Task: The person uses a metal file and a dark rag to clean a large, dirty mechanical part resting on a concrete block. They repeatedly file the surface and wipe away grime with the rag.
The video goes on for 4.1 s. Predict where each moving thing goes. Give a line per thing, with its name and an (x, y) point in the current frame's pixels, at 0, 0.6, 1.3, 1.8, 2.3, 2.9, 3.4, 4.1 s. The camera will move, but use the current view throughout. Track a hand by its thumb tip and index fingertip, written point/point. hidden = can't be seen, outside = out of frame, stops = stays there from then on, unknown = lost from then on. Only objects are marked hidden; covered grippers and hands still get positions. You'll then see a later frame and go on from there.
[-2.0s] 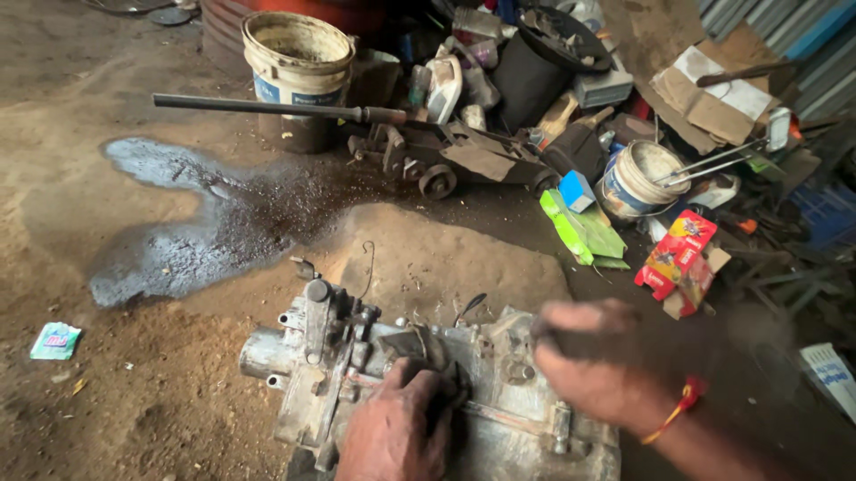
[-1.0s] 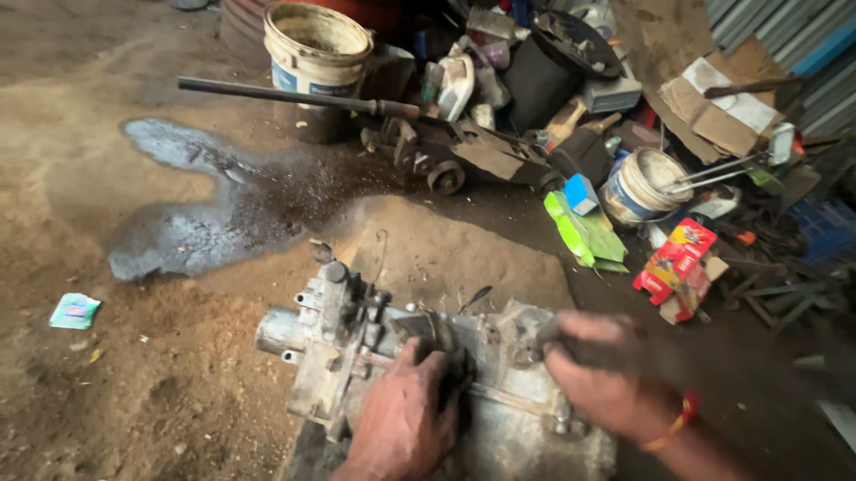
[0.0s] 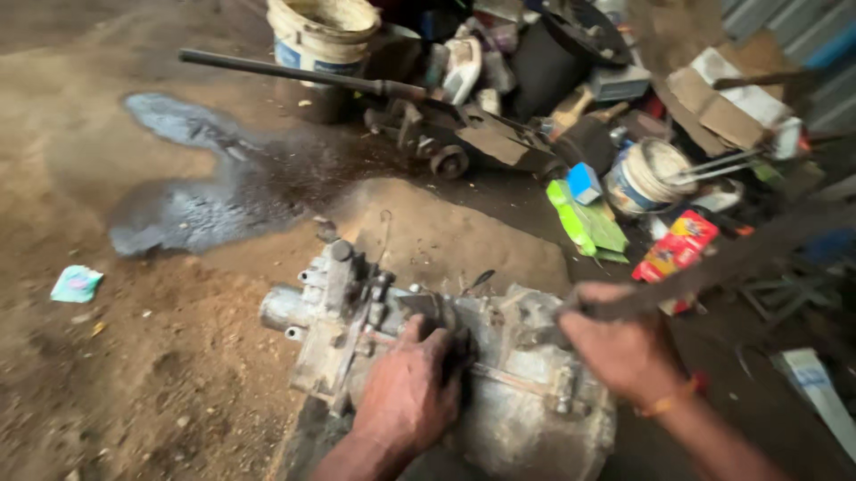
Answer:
long flat metal file: (695, 277) (674, 276) (672, 284) (594, 216) (668, 284) (656, 252) (648, 290) (669, 306)
right hand: (565, 322)/(570, 327) (568, 320)/(558, 330) (570, 297)/(568, 280) (543, 243)/(557, 275) (597, 274)/(590, 287) (583, 268)/(582, 296) (577, 280)/(575, 304) (599, 289)/(600, 319)

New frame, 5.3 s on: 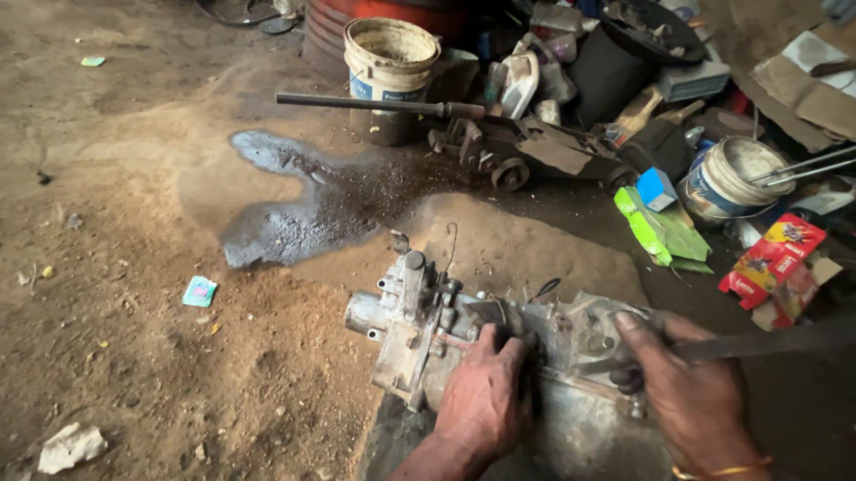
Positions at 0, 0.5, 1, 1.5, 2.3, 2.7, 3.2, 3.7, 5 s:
long flat metal file: (742, 346) (762, 317) (779, 374) (733, 324) (760, 435) (705, 301) (758, 449) outside (705, 463)
right hand: (623, 322)/(618, 339) (642, 300)/(648, 336) (643, 346)/(636, 342) (617, 349)/(627, 350) (597, 374)/(615, 373) (612, 336)/(635, 340) (633, 391)/(646, 391) (598, 418)/(604, 402) (603, 403)/(606, 376)

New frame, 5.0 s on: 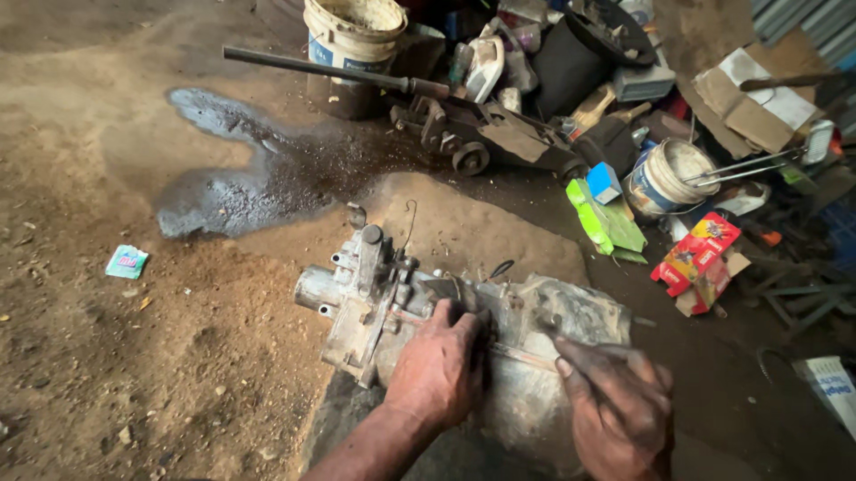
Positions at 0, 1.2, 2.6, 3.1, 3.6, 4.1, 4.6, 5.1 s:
long flat metal file: (649, 417) (715, 418) (591, 445) (642, 420) (629, 417) (637, 393) (617, 389) (623, 323)
dark greasy rag: (461, 313) (436, 291) (410, 272) (408, 271) (391, 262) (385, 264) stops
left hand: (476, 358)/(480, 321) (432, 310)/(437, 271) (414, 301)/(418, 260) (406, 284)/(410, 264) (365, 252)/(361, 237) (355, 253)/(344, 241) (362, 250)/(347, 242) (362, 251)/(341, 239)
right hand: (562, 367)/(566, 343) (639, 381)/(637, 367) (539, 380)/(542, 379) (569, 370)/(574, 357) (560, 378)/(557, 359) (563, 369)/(561, 350) (517, 355)/(507, 336) (516, 336)/(516, 324)

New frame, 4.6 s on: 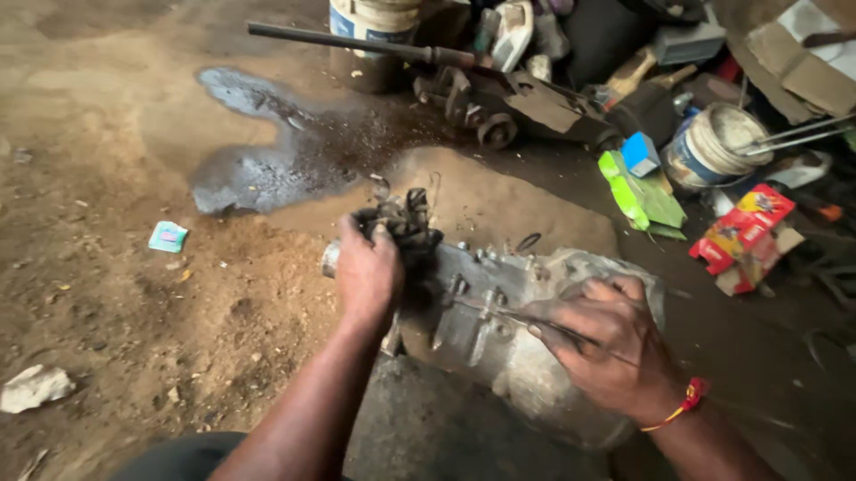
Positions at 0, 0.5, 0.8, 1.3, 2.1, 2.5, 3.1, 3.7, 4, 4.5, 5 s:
long flat metal file: (642, 367) (650, 300) (639, 320) (626, 322) (606, 358) (555, 431) (537, 450) (525, 449) (539, 452) (526, 467) (505, 460)
right hand: (538, 332)/(527, 312) (537, 312)/(537, 301) (521, 326)/(517, 323) (520, 325)/(510, 320) (518, 352)/(510, 346) (529, 364)/(507, 338) (503, 406)/(494, 380) (517, 394)/(508, 363) (525, 391)/(507, 358) (507, 452)/(501, 411) (519, 480)/(477, 418)

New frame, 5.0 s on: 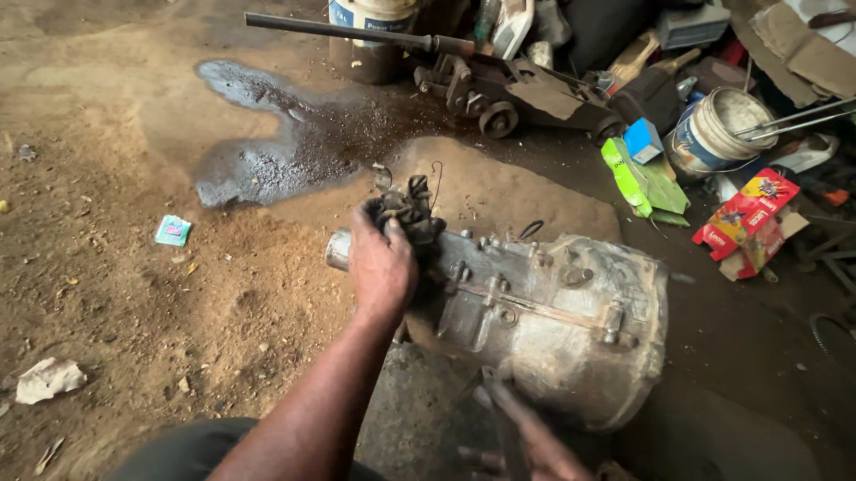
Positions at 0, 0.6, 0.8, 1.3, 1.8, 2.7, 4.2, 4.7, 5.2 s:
long flat metal file: (512, 441) (516, 417) (524, 421) (523, 417) (518, 447) (527, 439) (514, 404) (518, 420) (502, 414)
dark greasy rag: (412, 220) (413, 219) (415, 223) (417, 219) (437, 253) (467, 282) (453, 267) (460, 286) (446, 273)
left hand: (393, 220)/(371, 202) (394, 223)/(372, 207) (395, 222)/(373, 209) (402, 220)/(378, 202) (434, 283)/(430, 230) (458, 316)/(469, 245) (463, 338)/(470, 237) (463, 348)/(467, 247) (454, 347)/(462, 241)
right hand: (527, 460)/(485, 401) (512, 424)/(522, 367) (513, 410)/(520, 362) (512, 407)/(512, 364) (511, 399)/(520, 368) (511, 412)/(511, 367) (500, 372)/(513, 340) (501, 401)/(502, 346) (489, 406)/(504, 360)

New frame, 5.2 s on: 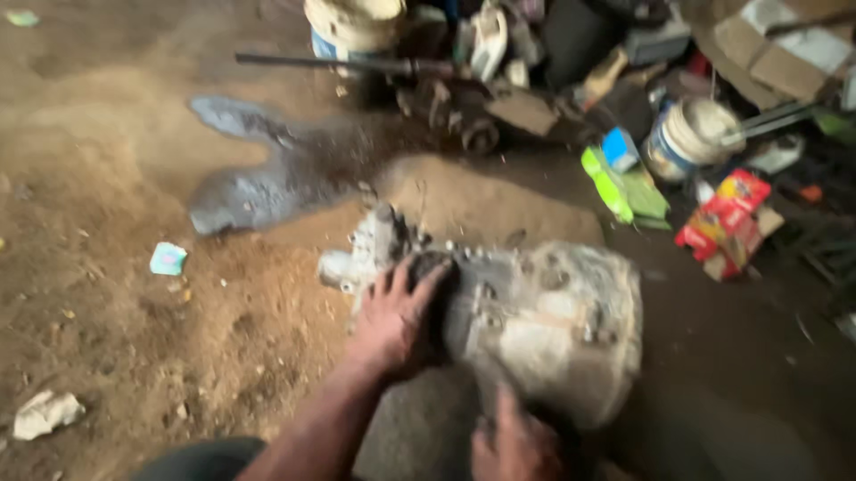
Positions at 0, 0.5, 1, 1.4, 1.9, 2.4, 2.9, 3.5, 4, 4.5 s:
long flat metal file: (495, 421) (476, 431) (410, 410) (422, 422) (449, 418) (452, 427) (484, 436) (516, 424) (488, 426) (513, 423)
left hand: (445, 355)/(449, 253) (449, 364)/(451, 257) (440, 305)/(459, 263) (426, 307)/(454, 271) (431, 301)/(456, 267) (424, 296)/(456, 269) (442, 298)/(458, 271) (415, 296)/(455, 266) (435, 299)/(455, 267) (421, 296)/(448, 262)
right hand: (482, 413)/(496, 368) (501, 362)/(492, 358) (471, 337)/(475, 331) (471, 341)/(477, 353) (467, 342)/(467, 344) (477, 355)/(478, 346) (500, 378)/(500, 366) (563, 366)/(516, 381) (531, 356)/(496, 380) (533, 345)/(504, 370)

